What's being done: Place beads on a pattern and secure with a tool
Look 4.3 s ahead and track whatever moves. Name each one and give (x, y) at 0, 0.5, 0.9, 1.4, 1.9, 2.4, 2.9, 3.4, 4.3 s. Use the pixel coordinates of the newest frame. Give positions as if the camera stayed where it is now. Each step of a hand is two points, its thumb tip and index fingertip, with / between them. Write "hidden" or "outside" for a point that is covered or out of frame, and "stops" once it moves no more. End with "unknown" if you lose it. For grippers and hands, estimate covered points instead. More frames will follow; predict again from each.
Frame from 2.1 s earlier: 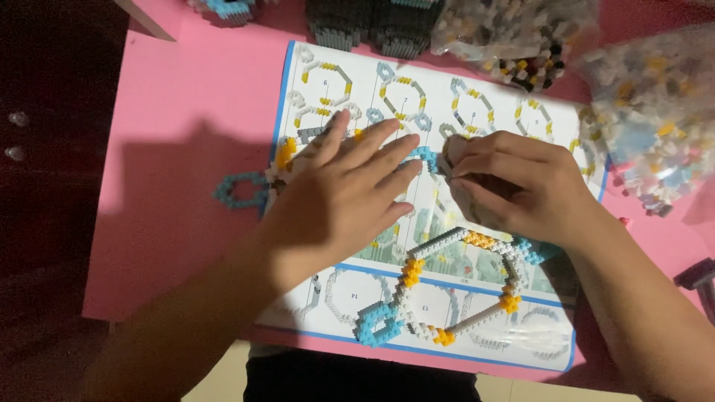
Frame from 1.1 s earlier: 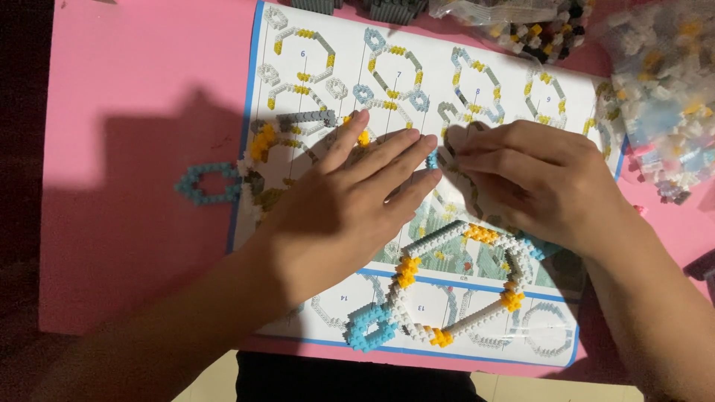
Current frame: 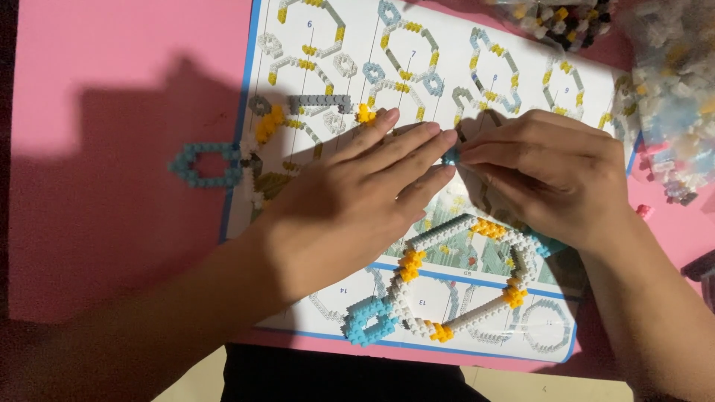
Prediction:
left hand: (407, 191)/(452, 168) (401, 188)/(449, 164) (402, 186)/(447, 166) (402, 188)/(446, 167) (413, 193)/(444, 168) (416, 205)/(448, 172) (394, 183)/(426, 148) outside/(437, 374) (507, 316)/(507, 196)
right hand: (469, 162)/(464, 157) (469, 156)/(464, 155) (468, 157)/(462, 153) (473, 152)/(464, 154) (465, 160)/(463, 146) (473, 180)/(458, 157) (463, 183)/(447, 149) (668, 338)/(650, 336) (666, 345)/(665, 328)

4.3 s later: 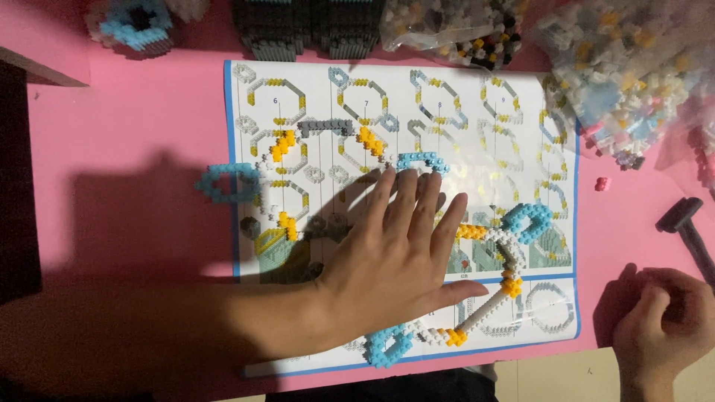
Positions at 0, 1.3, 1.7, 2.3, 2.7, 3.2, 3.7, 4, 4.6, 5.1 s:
clear bag of black, white and yellow beads: (452, 31) (452, 31) (452, 31) (452, 31) (452, 31) (452, 31) (452, 31) (452, 31) outside outside
left hand: (488, 298)/(459, 196) (507, 354)/(509, 272) (501, 347)/(474, 271) (493, 346)/(481, 280) (492, 343)/(481, 280) (491, 343)/(487, 284) (496, 346)/(484, 289) (496, 347)/(475, 289) stops
right hand: (656, 291)/(650, 276) (702, 299)/(684, 307) unknown

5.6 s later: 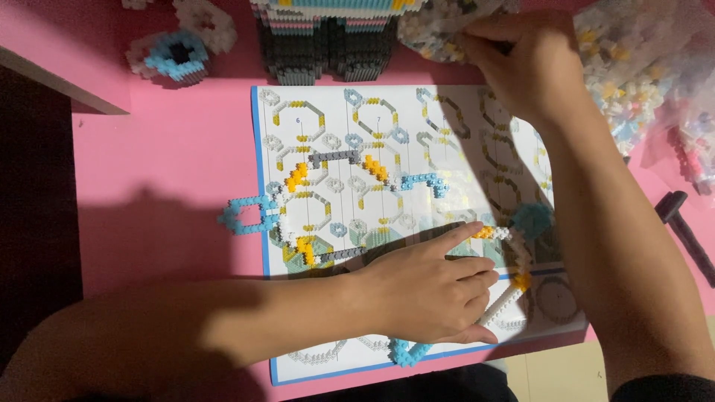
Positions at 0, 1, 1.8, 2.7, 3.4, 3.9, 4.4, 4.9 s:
clear bag of black, white and yellow beads: (449, 28) (448, 29) (455, 36) (451, 42) (451, 71) stops
tiny light blue bead: hidden hidden hidden hidden (553, 60) (464, 159) (439, 156) (426, 149)
left hand: (495, 344)/(472, 290) (497, 342)/(476, 290) (497, 343)/(478, 291) (499, 342)/(476, 290) (499, 343)/(481, 291) (394, 188)/(394, 174) (358, 171)/(366, 157) (353, 207)/(333, 194)
right hand: (468, 38)/(461, 36) (472, 46)/(474, 55) (497, 43)/(494, 58) (484, 45)/(487, 38) (555, 59)/(568, 67) (460, 167)/(465, 155) (436, 162)/(438, 156) (432, 152)/(429, 142)

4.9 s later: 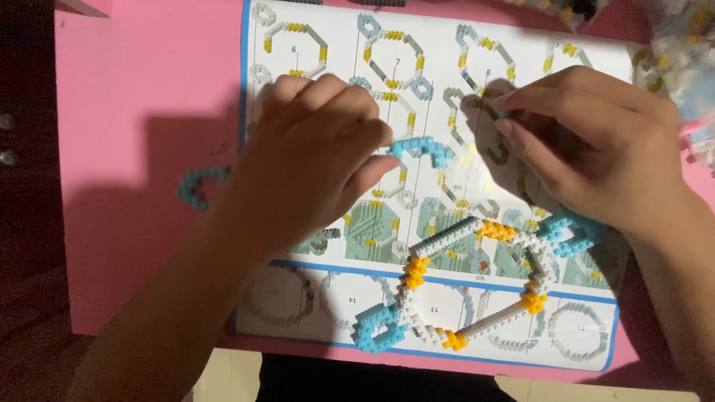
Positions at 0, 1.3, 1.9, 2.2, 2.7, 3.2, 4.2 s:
unfinished open bead ring with grey bars: (419, 148) (419, 148) (419, 148) (419, 148) (401, 133) (423, 136) (298, 116)
tiny light blue bead: (497, 113) (454, 167) (428, 143) (413, 129) (384, 102) (411, 133) hidden
left hand: (389, 170)/(367, 151) (411, 176)/(430, 161) (390, 170)/(415, 173) (398, 164)/(411, 152) (379, 102)/(385, 97) (402, 138)/(402, 131) (426, 154)/(423, 153)
right hand: (504, 118)/(503, 104) (560, 91)/(516, 78) (520, 92)/(497, 92) (462, 154)/(455, 131) (450, 154)/(448, 141) (449, 152)/(448, 146) (443, 156)/(445, 146)

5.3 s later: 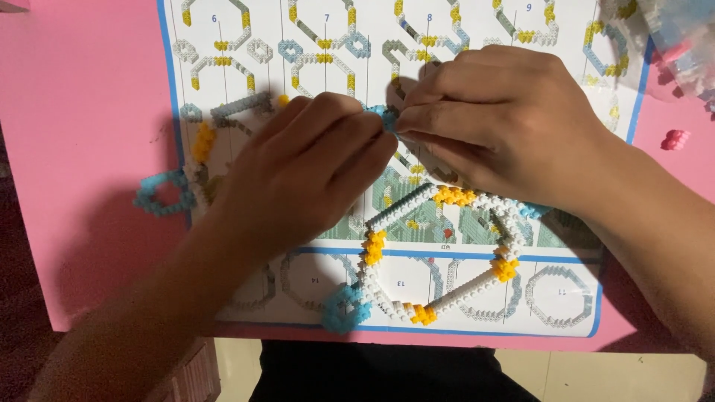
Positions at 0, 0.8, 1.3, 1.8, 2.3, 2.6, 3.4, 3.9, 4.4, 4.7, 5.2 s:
small black hammer: hidden outside outside (501, 72) (495, 97) (520, 84) (400, 107) (337, 128) (324, 135) (318, 119) (326, 116)
unfinished open bead ring with grey bars: (242, 106) (244, 104) (244, 104) (244, 104) (244, 104) (244, 104) (266, 122) (295, 119) (269, 109) stops
left hand: (379, 125)/(385, 135) (360, 62)/(375, 71) (229, 203)/(231, 139) (238, 191)/(212, 141) (248, 197)/(223, 151) (262, 201)/(240, 149) (289, 203)/(265, 143) (291, 212)/(226, 140) (292, 206)/(224, 135) (290, 209)/(221, 138) (287, 209)/(230, 142)
right hand: (400, 132)/(399, 123) outside outside (550, 156)/(540, 148) (536, 158)/(529, 151) (583, 154)/(551, 142) (435, 159)/(437, 130) (382, 176)/(378, 150) (368, 177)/(360, 153) (360, 171)/(355, 144) (366, 164)/(358, 138)

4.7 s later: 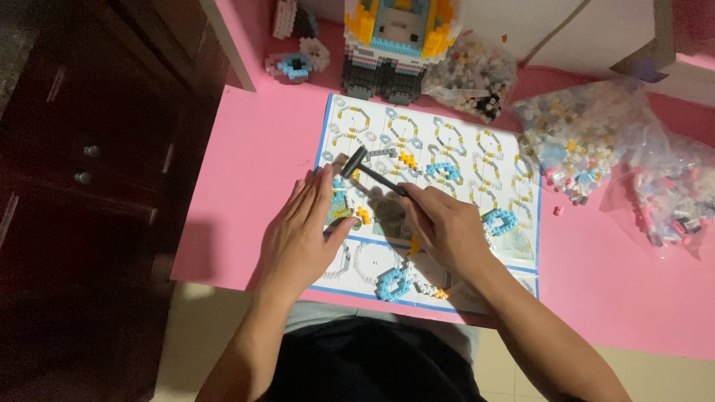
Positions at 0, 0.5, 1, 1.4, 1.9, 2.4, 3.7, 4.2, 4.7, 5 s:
small black hammer: (375, 175) (378, 176) (385, 168) (385, 166) (401, 174) (402, 187) (430, 195) (445, 193) (434, 210) (418, 200)
unfinished open bead ring with grey bars: (381, 153) (383, 154) (379, 164) (363, 167) (355, 160) (357, 160) (357, 157) (349, 157) (345, 158) (335, 155)
left hand: (355, 220)/(328, 169) (355, 219)/(332, 173) (332, 214)/(340, 196) (300, 200)/(314, 182) (295, 197)/(311, 181) (293, 196)/(308, 177) (310, 194)/(310, 175) (313, 201)/(304, 176) (311, 204)/(300, 176) (306, 197)/(296, 178)
right hand: (405, 202)/(401, 189) (406, 201)/(401, 187) (423, 190)/(414, 178) (422, 182)/(414, 171) (433, 195)/(426, 181) (438, 203)/(431, 191) (465, 214)/(459, 200) (481, 220)/(472, 205) (468, 236)/(462, 219) (456, 227)/(447, 210)

